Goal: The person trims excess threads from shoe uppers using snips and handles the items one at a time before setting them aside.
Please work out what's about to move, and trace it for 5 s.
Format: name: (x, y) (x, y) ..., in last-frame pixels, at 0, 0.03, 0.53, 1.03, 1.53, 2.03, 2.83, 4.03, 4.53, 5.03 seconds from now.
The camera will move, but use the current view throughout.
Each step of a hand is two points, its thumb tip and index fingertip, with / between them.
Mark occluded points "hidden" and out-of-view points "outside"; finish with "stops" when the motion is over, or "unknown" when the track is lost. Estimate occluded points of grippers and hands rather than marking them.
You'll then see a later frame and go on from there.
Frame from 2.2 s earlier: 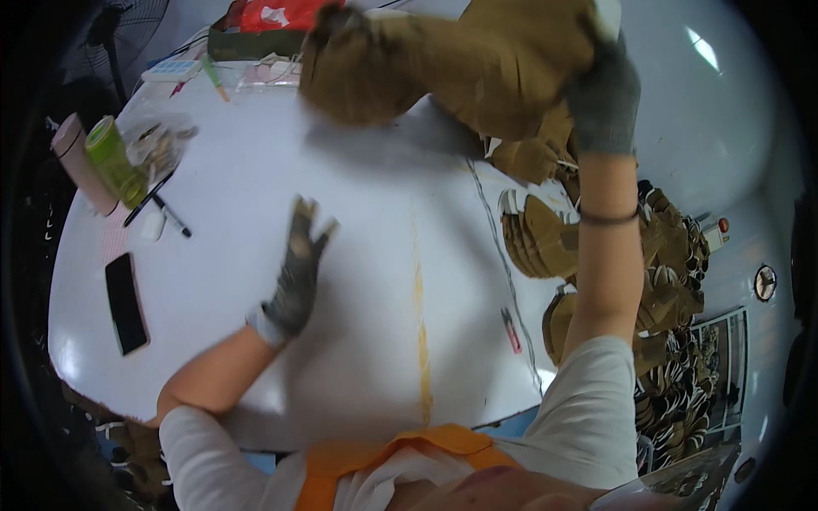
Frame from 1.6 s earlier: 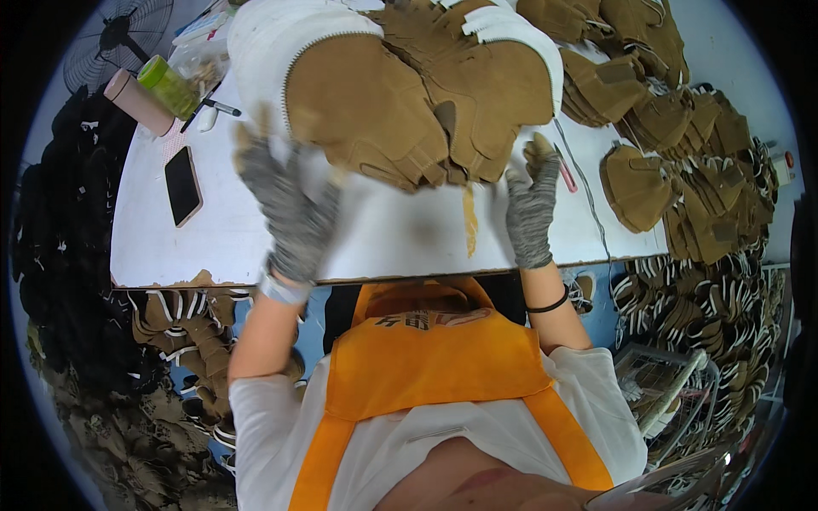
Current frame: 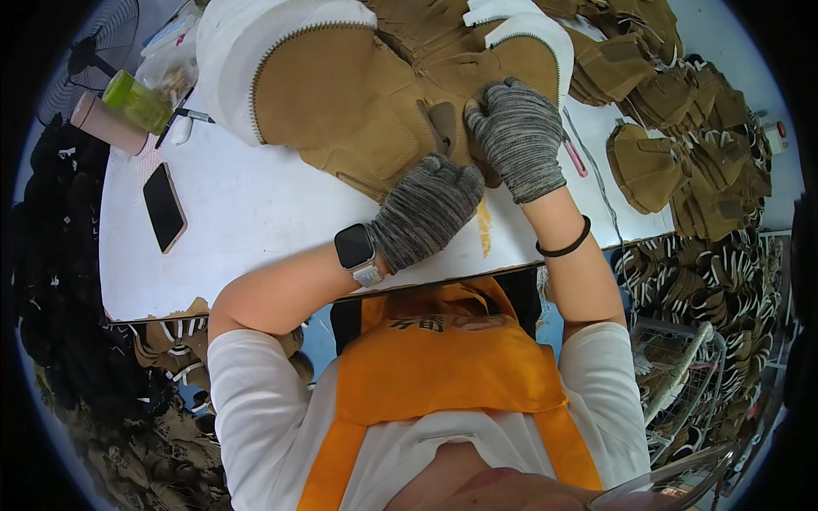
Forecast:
bundle of brown shoe uppers with white toes: (390, 87) (391, 86) (387, 93) (383, 85) (383, 87) (377, 88) (381, 88) (438, 79) (458, 99) (440, 92)
white tie string: hidden hidden hidden hidden hidden hidden hidden (496, 183) (496, 183) (474, 155)
left hand: (465, 207)/(474, 183) (467, 209)/(476, 182) (464, 215)/(471, 190) (467, 214)/(475, 185) (465, 211)/(474, 186) (465, 207)/(472, 190) (463, 209)/(472, 191) (406, 168)/(415, 131) (422, 107)/(407, 84) (440, 85)/(445, 52)
right hand: (473, 107)/(491, 106) (473, 108)/(491, 106) (500, 124)/(513, 122) (473, 98)/(478, 83) (482, 109)/(495, 106) (488, 121)/(509, 111) (495, 136)/(513, 128) (482, 160)/(476, 137) (537, 168)/(545, 149) (472, 193)/(508, 191)

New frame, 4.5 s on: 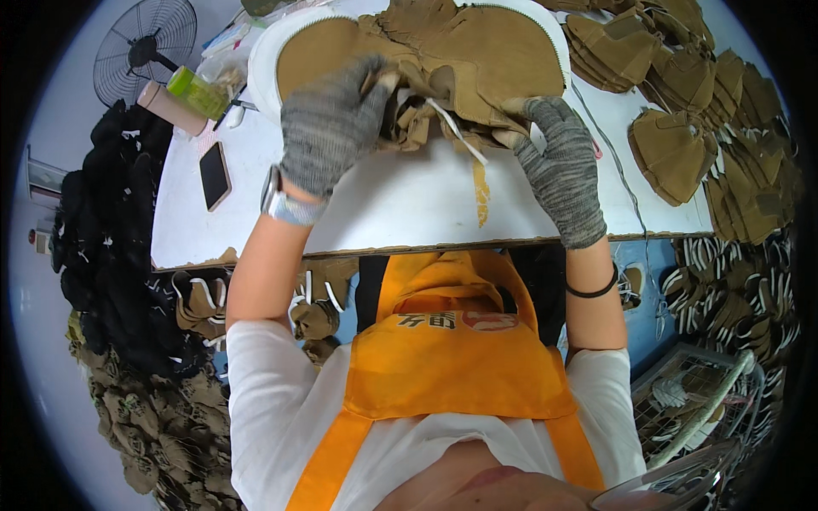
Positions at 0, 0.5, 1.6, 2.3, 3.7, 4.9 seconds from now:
bundle of brown shoe uppers with white toes: (409, 70) (394, 67) (420, 78) (410, 89) (400, 78) (389, 109)
pink thread snips: (594, 148) (594, 148) (573, 120) (572, 120) (512, 95) (492, 136)
white tie string: (454, 130) (444, 121) (472, 159) (467, 155) (446, 117) (460, 131)
left hand: (389, 83)/(379, 68) (400, 64)/(401, 38) (441, 162)/(456, 103) (428, 126)/(424, 107) (420, 94)/(413, 86) (437, 106)/(431, 101)
right hand: (511, 129)/(516, 110) (445, 155)/(485, 155) (582, 132)/(584, 127) (567, 137)/(567, 121) (479, 109)/(476, 99) (477, 142)/(480, 131)

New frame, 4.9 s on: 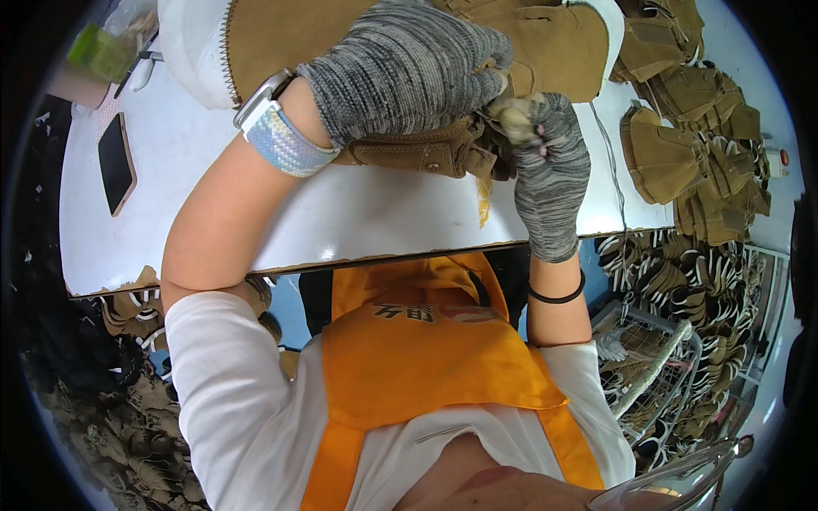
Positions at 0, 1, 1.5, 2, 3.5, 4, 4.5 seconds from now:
bundle of brown shoe uppers with white toes: (403, 64) (433, 43) (416, 44) (410, 50) (427, 47) (430, 49) (400, 68)
pink thread snips: (538, 132) (553, 93) (573, 139) (559, 201) (496, 209) (483, 172) (520, 159)
white tie string: (492, 112) (496, 104) (501, 121) (492, 145) (487, 136) (499, 138) (490, 137)
left hand: (489, 79)/(474, 67) (475, 112)/(466, 94) (458, 101)/(452, 73) (445, 112)/(454, 84) (449, 131)/(462, 107) (482, 84)/(487, 45) (504, 75)/(483, 59)
right hand: (505, 128)/(509, 113) (516, 95)/(520, 76) (538, 132)/(542, 124) (534, 204)/(541, 166) (498, 204)/(447, 220) (471, 200)/(464, 186) (525, 183)/(535, 155)

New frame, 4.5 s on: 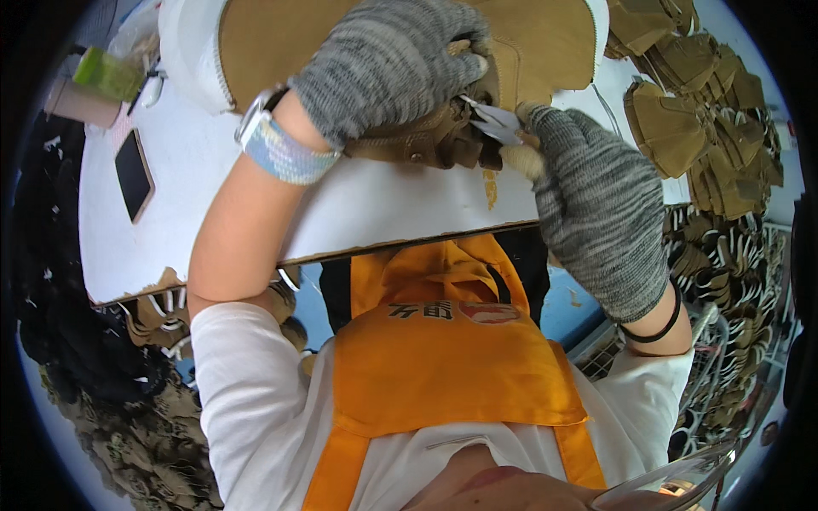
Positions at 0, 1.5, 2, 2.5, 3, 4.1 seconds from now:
bundle of brown shoe uppers with white toes: (390, 57) (392, 83) (393, 82) (390, 81) (383, 80) (385, 73)
pink thread snips: (514, 130) hidden hidden hidden hidden (485, 217)
white tie string: (483, 112) hidden hidden hidden hidden (490, 137)
left hand: (486, 51)/(466, 41) (471, 58)/(453, 53) (475, 58)/(459, 52) (476, 73)/(461, 49) (466, 117)/(459, 60) (473, 71)/(468, 51)
right hand: (521, 152)/(530, 126) (527, 117)/(503, 100) (519, 121)/(502, 95) (501, 116)/(505, 100) (506, 116)/(497, 101) (485, 176)/(472, 147)

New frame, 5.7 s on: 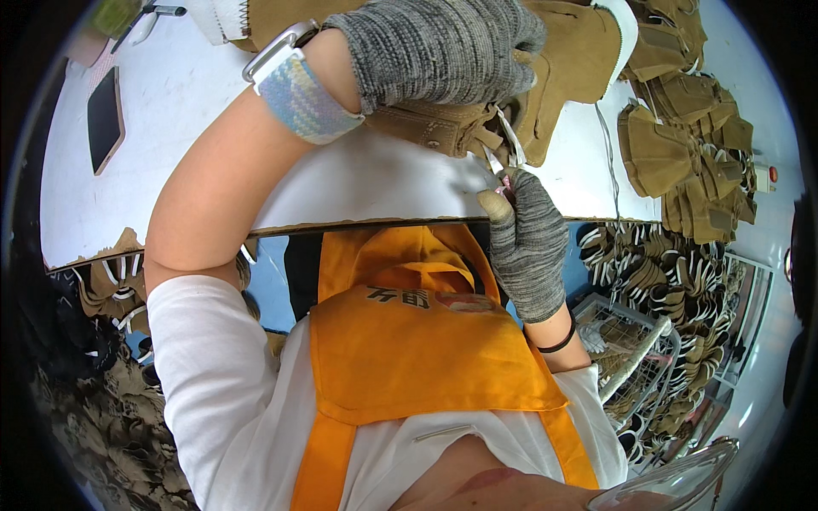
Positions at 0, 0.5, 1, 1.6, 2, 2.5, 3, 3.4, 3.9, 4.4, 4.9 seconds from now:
bundle of brown shoe uppers with white toes: (437, 54) (436, 57) (443, 53) (449, 18) stops
pink thread snips: (502, 179) (492, 156) (549, 188) (640, 225) (670, 229) (612, 242) (655, 243) (650, 225) (670, 234) (655, 230) (588, 230)
white tie string: (509, 134) (509, 134) (509, 134) (601, 193) (646, 213) (627, 204) (624, 246) (621, 259) (633, 233) (614, 195) (603, 176)
left hand: (497, 104)/(542, 73) (479, 100)/(518, 62) (520, 87)/(535, 58) (523, 122)/(555, 100) (603, 208)/(605, 189) (617, 207)/(611, 195) (596, 252)/(592, 232) (602, 241)/(594, 247) (589, 244)/(574, 233) (554, 214)/(566, 216) (556, 221)/(561, 231)
right hand: (485, 192)/(503, 189) (464, 166)/(488, 157) (502, 182)/(536, 160) (608, 209)/(597, 182) (658, 218)/(640, 195) (611, 230)/(600, 196) (631, 223)/(634, 206) (640, 223)/(635, 231) (660, 230)/(644, 245) (664, 230)/(643, 185) (601, 237)/(570, 215)

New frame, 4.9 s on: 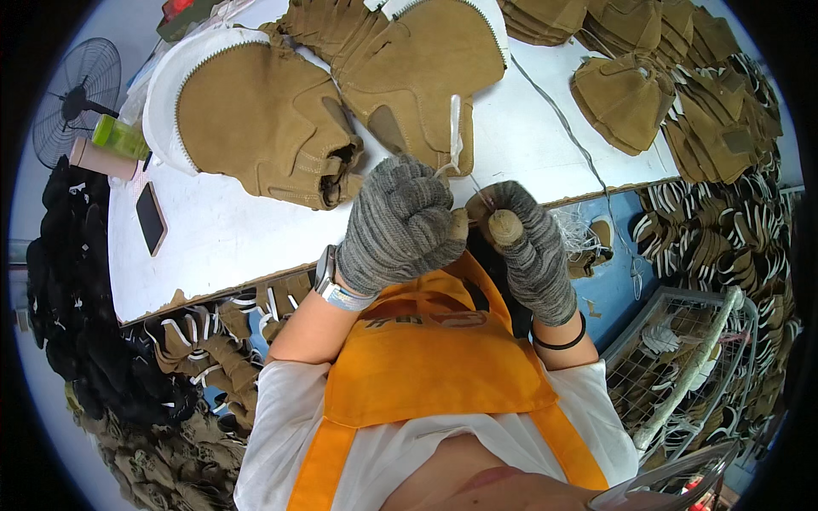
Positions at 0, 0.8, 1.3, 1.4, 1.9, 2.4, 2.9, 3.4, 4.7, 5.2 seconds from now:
pink thread snips: (489, 208) (519, 202) (551, 192) (567, 178) (536, 122) stops
white tie string: (454, 147) (518, 173) (516, 202) (487, 194) (474, 246) (559, 229) (531, 239) (557, 210) (527, 240) (536, 220)
left hand: (449, 214)/(444, 221) (485, 199)/(488, 220) (485, 156)/(496, 182) (490, 152)/(502, 170) (546, 297)/(557, 308) (298, 117)/(339, 84) (507, 213)/(513, 223) (562, 195)/(571, 196) (529, 222)/(537, 233) (534, 210)/(541, 210)
right hand: (493, 209)/(476, 201) (526, 204)/(504, 204) (566, 197)/(530, 214) (573, 184)/(545, 192) (567, 185)/(555, 153) (664, 283)/(653, 277) (658, 155)/(663, 154) (567, 247)/(561, 226) (570, 204)/(562, 186) (554, 202)/(562, 165)

